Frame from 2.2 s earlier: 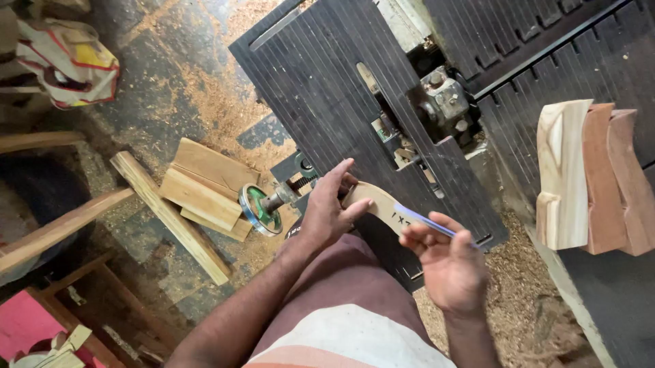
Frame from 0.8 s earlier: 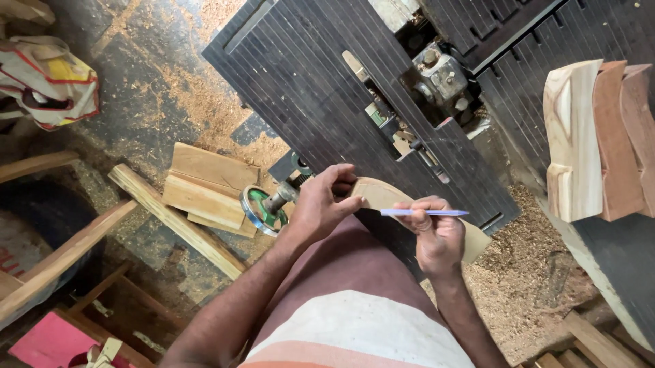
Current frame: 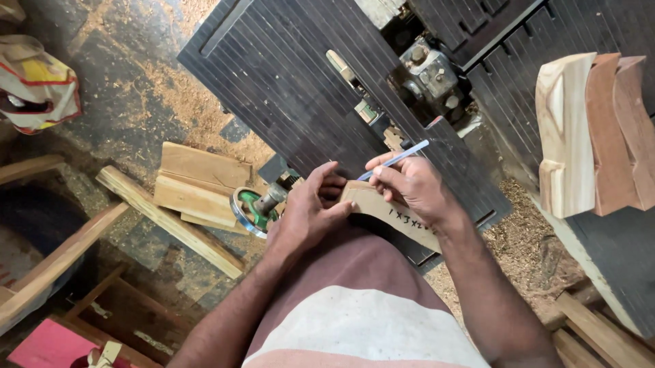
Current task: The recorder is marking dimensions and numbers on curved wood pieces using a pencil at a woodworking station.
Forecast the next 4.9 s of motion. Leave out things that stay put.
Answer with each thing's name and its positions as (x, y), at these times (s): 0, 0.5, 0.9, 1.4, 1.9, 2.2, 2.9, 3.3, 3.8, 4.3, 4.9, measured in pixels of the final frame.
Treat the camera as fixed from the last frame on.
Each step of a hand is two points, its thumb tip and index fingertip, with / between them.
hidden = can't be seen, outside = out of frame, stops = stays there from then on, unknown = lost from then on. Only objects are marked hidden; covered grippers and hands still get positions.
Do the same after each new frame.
blue pen: (395, 159) (389, 153) (388, 153) (387, 152) (386, 152) (385, 153) (414, 229) (396, 291) (371, 285) (365, 254) (361, 254)
curved template with numbers: (401, 217) (401, 212) (401, 211) (400, 211) (401, 213) (401, 213) (382, 219) (414, 244) (414, 214) (426, 226) (430, 232)
left hand: (351, 204)/(334, 163) (350, 200)/(333, 159) (350, 199)/(333, 160) (350, 201)/(332, 160) (350, 203)/(332, 162) (350, 204)/(332, 162) (345, 211)/(335, 170) (356, 220)/(352, 177) (354, 194)/(353, 156) (364, 199)/(365, 160) (370, 212)/(367, 162)
right hand: (379, 169)/(370, 167) (374, 162)/(368, 169) (372, 161)/(366, 169) (370, 163)/(366, 170) (367, 163)/(364, 171) (367, 165)/(364, 173) (389, 217)/(386, 208) (380, 271)/(383, 265) (353, 268)/(359, 261) (358, 239)/(364, 229) (363, 243)/(365, 237)

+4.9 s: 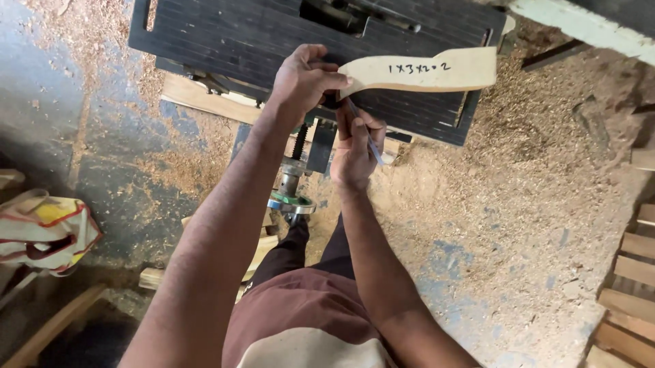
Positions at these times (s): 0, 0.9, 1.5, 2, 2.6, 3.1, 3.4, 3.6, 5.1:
blue pen: (367, 136) (366, 134) (365, 133) (366, 131) (373, 137) (425, 67) (421, 70) (479, 60) (508, 6)
curved template with numbers: (419, 70) (420, 68) (420, 69) (421, 68) (420, 66) (402, 65) (396, 67) (452, 45) outside
tan curved wood piece: (418, 88) (419, 87) (420, 87) (421, 88) (419, 85) hidden hidden hidden outside
left hand: (347, 81)/(322, 48) (349, 82)/(320, 45) (349, 80)/(321, 45) (350, 80)/(322, 46) (349, 75)/(334, 63) (345, 72)/(333, 59) (341, 69)/(330, 60) (312, 48)/(317, 57) (308, 80)/(310, 87)
right hand: (361, 121)/(361, 115) (361, 120)/(359, 116) (360, 120)/(359, 116) (363, 119)/(360, 115) (363, 118)/(360, 116) (404, 98)/(408, 61) (404, 81)/(408, 63) (452, 71)/(467, 49) (477, 24)/outside

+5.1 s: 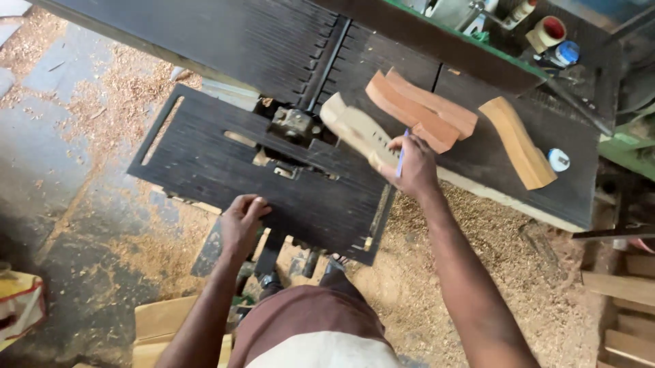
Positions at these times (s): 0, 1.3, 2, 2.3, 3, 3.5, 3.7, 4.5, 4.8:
blue pen: (402, 153) (390, 221) (357, 195) (360, 211) (388, 213) (389, 211) (385, 212) stops
curved template with numbers: (377, 137) (358, 193) (313, 189) (321, 208) (330, 212) stops
pale cream curved wood piece: (360, 136) (311, 180) (311, 180) hidden hidden hidden hidden hidden hidden
left hand: (257, 197)/(260, 200) (252, 202)/(248, 191) (271, 217)/(256, 178) (292, 237)/(274, 206) (286, 230)/(283, 211) (285, 228)/(283, 209) (286, 227)/(283, 210) stops
right hand: (383, 163)/(395, 144) (370, 225)/(379, 208) (349, 209)/(346, 191) (353, 221)/(348, 207) (378, 206)/(386, 200) (378, 206)/(385, 196) (380, 206)/(379, 198) (375, 228)/(371, 206) (376, 223)/(370, 207)

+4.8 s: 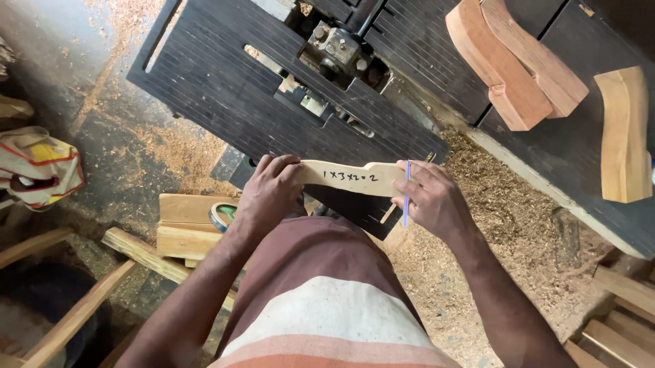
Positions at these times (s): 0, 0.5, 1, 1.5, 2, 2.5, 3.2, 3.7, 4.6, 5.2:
blue pen: (406, 194) (408, 189) (411, 186) (418, 190) (434, 175) (326, 119) (317, 119) (316, 118) (323, 120) (339, 227)
curved template with numbers: (353, 177) (354, 175) (354, 173) (355, 172) (352, 167) (343, 165) (345, 163) (345, 163) (344, 167) (368, 170)
left hand: (298, 188)/(300, 167) (292, 193)/(301, 166) (298, 183)/(304, 166) (294, 174)/(286, 138) (297, 170)/(279, 131) (301, 170)/(284, 169) (301, 167)/(287, 168) (301, 168)/(286, 169) (300, 171)/(283, 171) (305, 169)/(288, 169)
right hand: (397, 201)/(397, 182) (397, 198)/(399, 181) (400, 195)/(399, 177) (404, 199)/(404, 180) (408, 170)/(410, 152) (306, 132)/(308, 145) (301, 135)/(306, 144) (299, 135)/(304, 143) (304, 136)/(306, 139) (318, 213)/(322, 207)

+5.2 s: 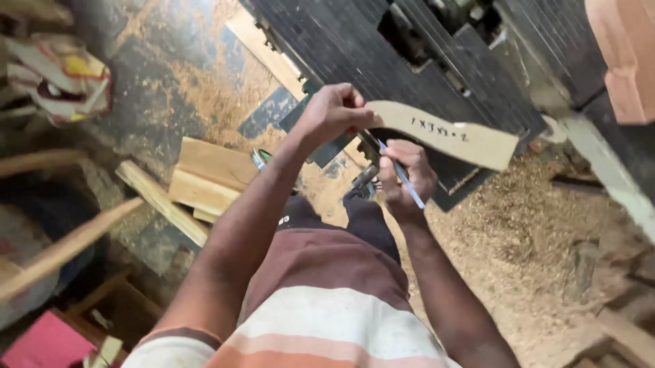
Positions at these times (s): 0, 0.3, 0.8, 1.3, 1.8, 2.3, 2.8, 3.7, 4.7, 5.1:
blue pen: (402, 177) (394, 174) (384, 172) (384, 168) (383, 168) (384, 169) (384, 171) (387, 168) (460, 138) (516, 165)
curved template with numbers: (440, 132) (445, 133) (447, 136) (443, 141) (442, 141) (443, 141) (440, 139) (443, 137) (441, 129) (502, 147)
pale cream curved wood piece: (447, 122) (442, 136) (432, 160) (426, 161) (426, 160) (426, 163) (422, 163) (424, 162) hidden hidden
left hand: (374, 116)/(356, 112) (375, 116)/(365, 114) (381, 113)/(367, 113) (380, 112)/(376, 113) (380, 113)/(377, 111) (382, 115)/(375, 116) (382, 115)/(369, 119) (383, 113)/(373, 116) (392, 111)/(380, 109) (380, 111)/(372, 117)
right hand: (384, 158)/(391, 152) (385, 156)/(389, 153) (378, 152)/(377, 151) (381, 152)/(385, 149) (380, 149)/(384, 147) (380, 150)/(382, 151) (379, 152)/(381, 152) (384, 150)/(386, 150) (421, 148)/(447, 126) (484, 159)/(512, 147)

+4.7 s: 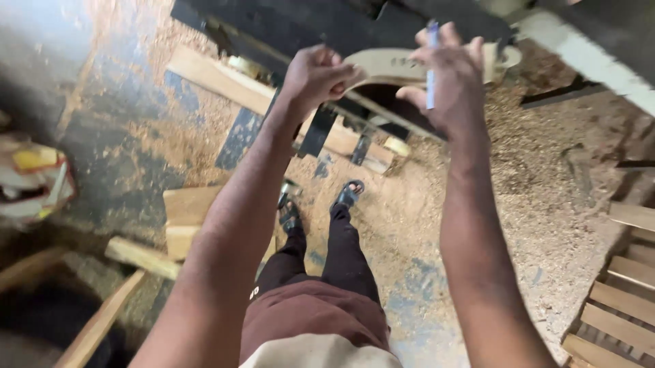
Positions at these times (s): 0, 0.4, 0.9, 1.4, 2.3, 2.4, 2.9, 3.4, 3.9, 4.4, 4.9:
blue pen: (432, 64) (498, 72) outside (579, 16) (555, 48) (553, 73) (552, 77) (456, 133) (485, 98) stops
curved template with numbers: (409, 64) (476, 60) outside (377, 100) (243, 119) (233, 123) (282, 123) (371, 109) (409, 87) (414, 91) (415, 88)
reddish curved wood piece: hidden outside outside outside outside (491, 28) (457, 80) outside outside hidden hidden
left hand: (353, 68)/(340, 72) (341, 73)/(336, 84) (436, 136)/(425, 132) (412, 100)/(395, 86) (270, 107)/(267, 95) (262, 111)/(260, 98) (292, 109)/(299, 99) (379, 95)/(400, 97) (353, 114)/(338, 76) (353, 113)/(347, 89) (354, 109)/(349, 85)
right hand: (397, 92)/(413, 57) (463, 80)/(485, 55) outside (529, 51)/outside (521, 52)/(530, 30) (518, 85)/(506, 60) (510, 74)/(491, 88) (432, 150)/(446, 109) (461, 118)/(470, 84) (466, 116)/(474, 84) (468, 115)/(473, 80)

